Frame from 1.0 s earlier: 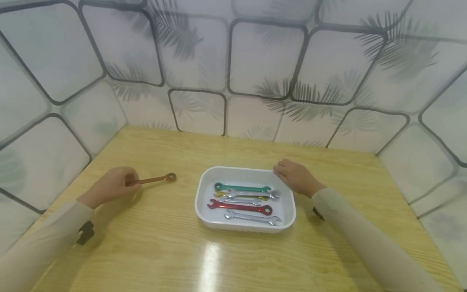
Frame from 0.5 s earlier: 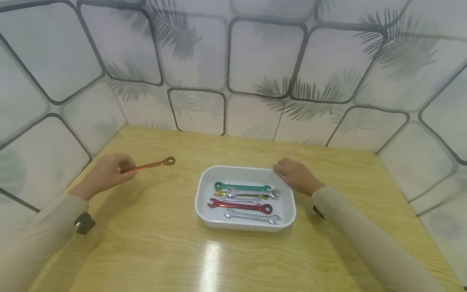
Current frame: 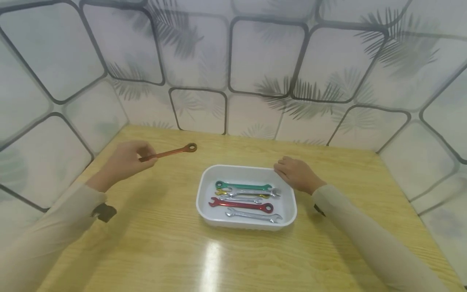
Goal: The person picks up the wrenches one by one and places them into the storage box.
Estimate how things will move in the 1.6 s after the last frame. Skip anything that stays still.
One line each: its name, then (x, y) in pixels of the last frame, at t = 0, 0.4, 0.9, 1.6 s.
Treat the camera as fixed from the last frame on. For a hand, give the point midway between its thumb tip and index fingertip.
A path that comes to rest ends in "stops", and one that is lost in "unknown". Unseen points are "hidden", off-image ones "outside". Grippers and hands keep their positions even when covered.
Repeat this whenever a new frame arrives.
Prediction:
copper-red ratchet wrench: (166, 153) (191, 157) (219, 165) (242, 174)
left hand: (156, 160) (179, 162) (205, 169) (229, 175)

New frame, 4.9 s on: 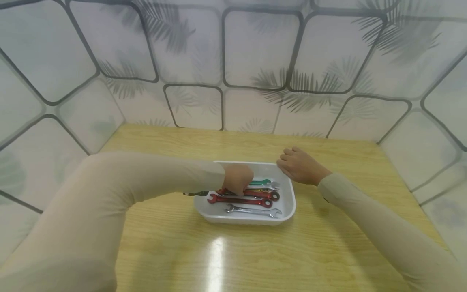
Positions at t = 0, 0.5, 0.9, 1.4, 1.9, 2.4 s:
left hand: (242, 191) (242, 192) (242, 193) (239, 194) (243, 181) (224, 146)
right hand: (282, 167) (281, 167) (281, 167) (281, 167) (281, 167) (289, 151)

